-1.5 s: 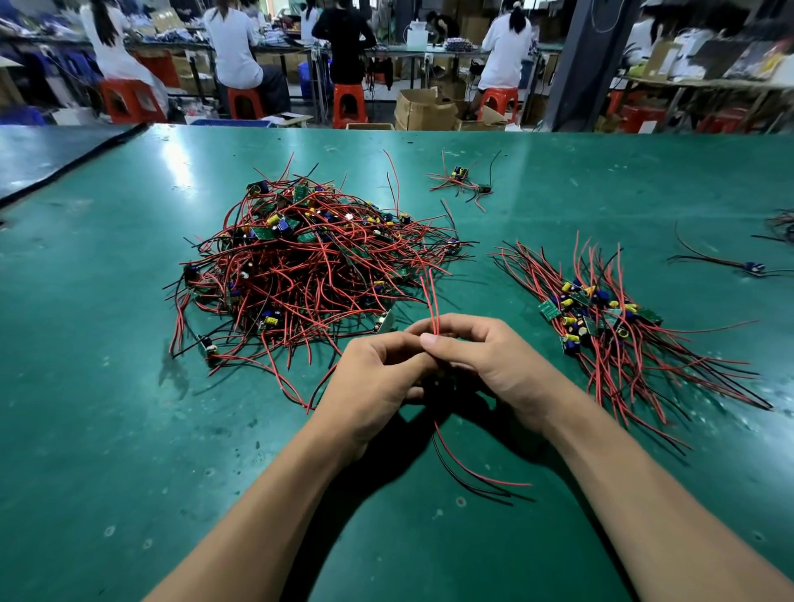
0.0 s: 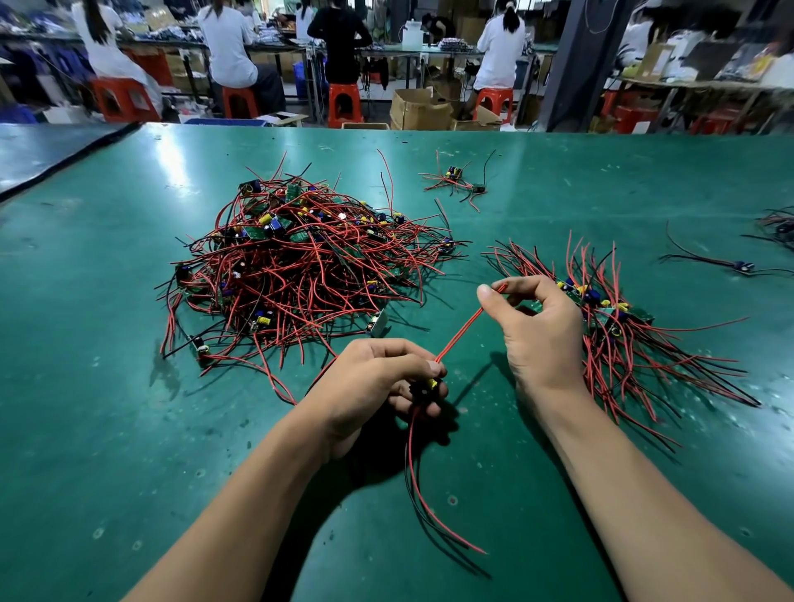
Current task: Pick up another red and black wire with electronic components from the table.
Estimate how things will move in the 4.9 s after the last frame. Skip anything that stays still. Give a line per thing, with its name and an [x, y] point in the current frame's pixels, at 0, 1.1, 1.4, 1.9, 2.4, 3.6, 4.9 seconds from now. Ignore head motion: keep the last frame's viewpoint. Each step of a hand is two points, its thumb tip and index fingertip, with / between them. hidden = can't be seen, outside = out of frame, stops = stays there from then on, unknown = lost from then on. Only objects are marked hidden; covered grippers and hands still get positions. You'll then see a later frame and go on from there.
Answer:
small circuit board with red and black wires: [426, 389] [426, 376] [421, 375] [422, 376] [430, 381] [433, 343] [387, 285]
left hand: [435, 374]/[440, 376] [430, 360]/[436, 361] [425, 355]/[440, 353] [430, 359]/[437, 364] [436, 364]/[442, 370] [425, 350]/[431, 326] [391, 300]/[382, 289]
right hand: [481, 286]/[497, 289] [432, 319]/[420, 320] [417, 336]/[416, 329] [441, 313]/[432, 318] [482, 292]/[475, 288] [427, 348]/[429, 352] [445, 298]/[420, 308]

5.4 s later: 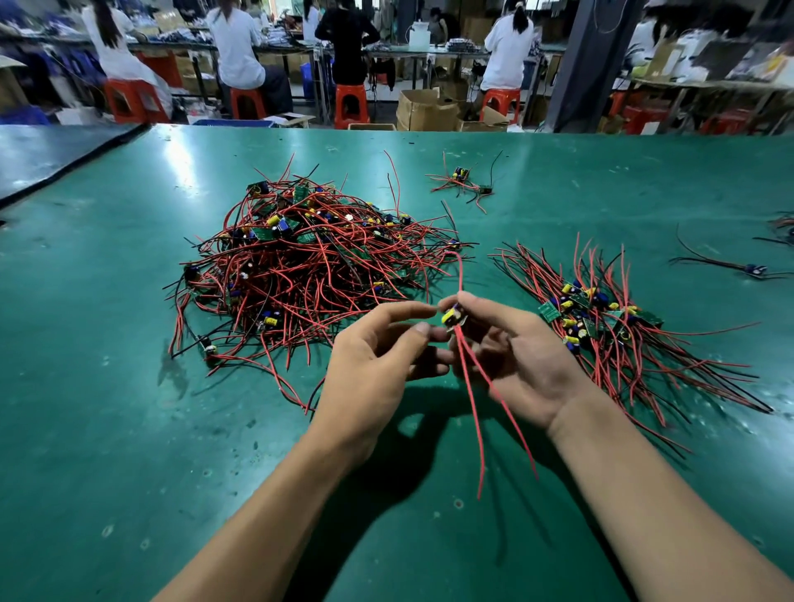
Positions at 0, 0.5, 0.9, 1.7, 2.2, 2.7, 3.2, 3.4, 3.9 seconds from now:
small circuit board with red and black wires: [453, 318] [437, 355] [424, 371] [428, 365] [417, 363] stops
left hand: [426, 328]/[440, 315] [437, 355]/[435, 341] [436, 363]/[441, 362] [447, 352]/[444, 361] [432, 351]/[431, 357] [429, 343]/[434, 362] [422, 337]/[426, 354] [426, 338]/[428, 357] [427, 341]/[432, 360]
right hand: [455, 302]/[437, 309] [426, 333]/[423, 329] [423, 342]/[439, 344] [448, 303]/[474, 311] [472, 294]/[498, 309] [431, 341]/[417, 332] [439, 315]/[422, 316] [458, 311]/[438, 309] [483, 284]/[470, 292]

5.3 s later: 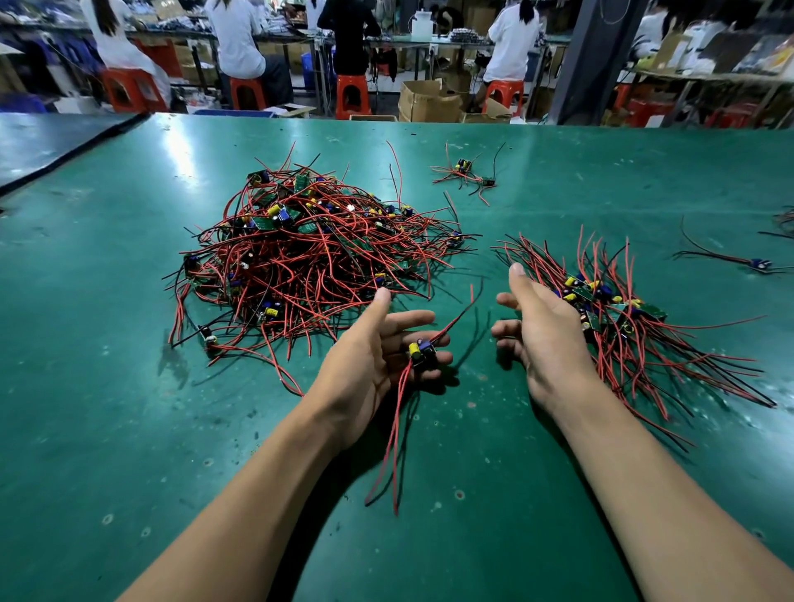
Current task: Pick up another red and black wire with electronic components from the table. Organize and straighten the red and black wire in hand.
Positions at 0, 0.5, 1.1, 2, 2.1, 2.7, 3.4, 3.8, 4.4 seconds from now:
small circuit board with red and black wires: [422, 354] [434, 343] [436, 330] [489, 287] [501, 286] [504, 284] [558, 318] stops
small circuit board with red and black wires: [385, 313] [385, 313] [385, 313] [385, 313] [385, 313] [385, 313] [385, 313] [385, 321] [413, 333]
left hand: [386, 291]/[437, 320] [382, 285]/[435, 302] [431, 351]/[434, 324] [452, 372]/[457, 374] [453, 371]/[456, 380] [439, 361]/[442, 375] [418, 325]/[410, 356] [392, 333]/[391, 314] [422, 340]/[405, 318]
right hand: [516, 265]/[501, 280] [446, 285]/[460, 321] [440, 320]/[458, 303] [494, 273]/[481, 296] [506, 271]/[493, 289] [513, 272]/[494, 289] [534, 299]/[544, 289] [484, 316]/[487, 315] [453, 304]/[450, 321]

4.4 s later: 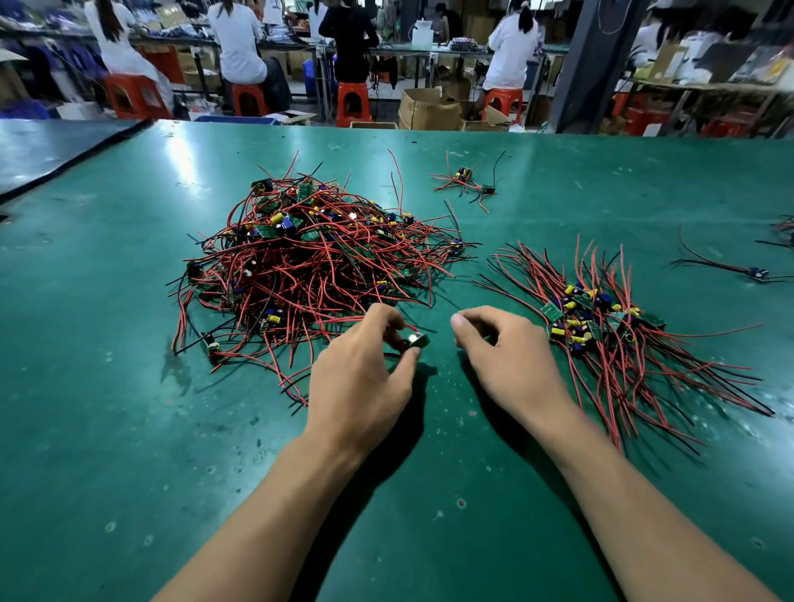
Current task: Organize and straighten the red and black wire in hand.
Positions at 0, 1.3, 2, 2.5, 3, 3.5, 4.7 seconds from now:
small circuit board with red and black wires: [414, 341] [436, 358] [423, 351] [430, 365] [434, 377] [429, 377] [436, 385]
left hand: [424, 348]/[406, 326] [442, 353]/[449, 355] [431, 345]/[439, 355] [438, 353]/[445, 365] [446, 360]/[452, 375] [441, 359]/[447, 372] [453, 364]/[459, 378]
right hand: [454, 313]/[450, 329] [431, 333]/[443, 333] [431, 324]/[416, 331] [459, 305]/[444, 311] [499, 283]/[494, 289] [464, 308]/[447, 316] [521, 271]/[527, 299]

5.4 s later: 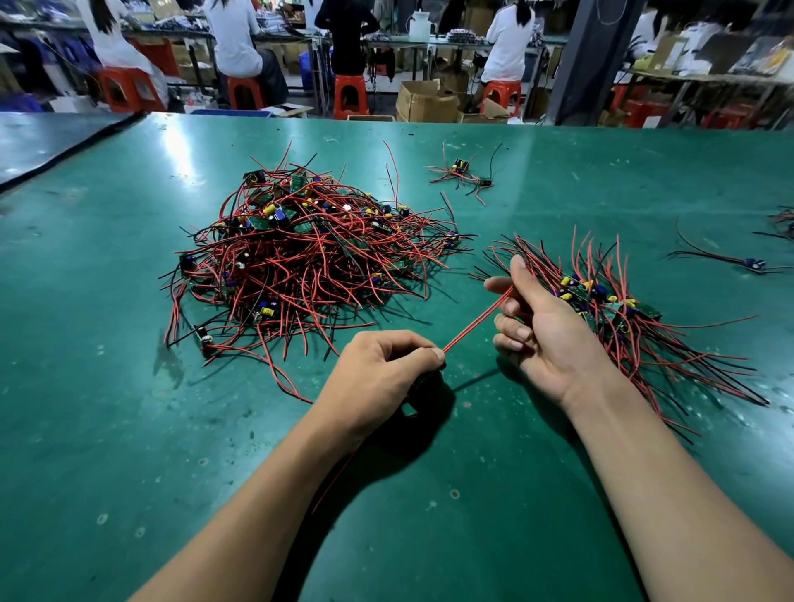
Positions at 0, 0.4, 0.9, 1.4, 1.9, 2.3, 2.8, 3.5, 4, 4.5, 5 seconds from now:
small circuit board with red and black wires: [426, 376] [427, 375] [418, 352] [422, 329] [434, 326] [436, 319] [444, 301] [413, 309] [455, 376] [408, 336] [404, 341]
left hand: [440, 355]/[443, 368] [441, 354]/[444, 368] [425, 325]/[439, 337] [411, 338]/[416, 295] [424, 332]/[413, 279] [403, 303]/[413, 287] [440, 314]/[442, 280] [403, 293]/[433, 295] [457, 345]/[471, 352] [433, 325]/[438, 337] [414, 316]/[423, 341]
right hand: [513, 258]/[485, 285] [505, 260]/[469, 288] [455, 299]/[441, 320] [429, 345]/[432, 331] [434, 319]/[409, 321] [435, 304]/[422, 309] [450, 282]/[436, 302] [441, 301]/[414, 306] [431, 321]/[417, 324] [437, 305]/[451, 320] [425, 307]/[418, 319]

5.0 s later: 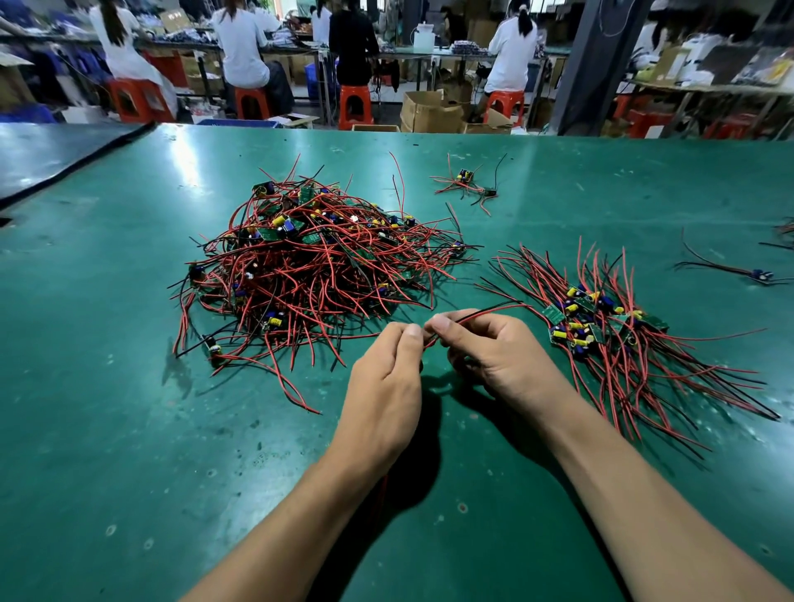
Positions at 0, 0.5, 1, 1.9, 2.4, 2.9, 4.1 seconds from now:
small circuit board with red and black wires: [412, 353] [411, 364] [424, 371] [418, 369] [432, 375] [432, 367] [560, 302]
left hand: [422, 327]/[430, 353] [427, 343]/[440, 359] [441, 357]/[444, 379] [433, 350]/[441, 372] [451, 359]/[455, 383] [413, 305]/[453, 340] [386, 298]/[437, 320]
right hand: [433, 319]/[426, 330] [430, 337]/[420, 337] [477, 310]/[471, 309] [433, 346]/[418, 345] [501, 285]/[488, 305] [511, 265]/[474, 297] [542, 292]/[556, 288]

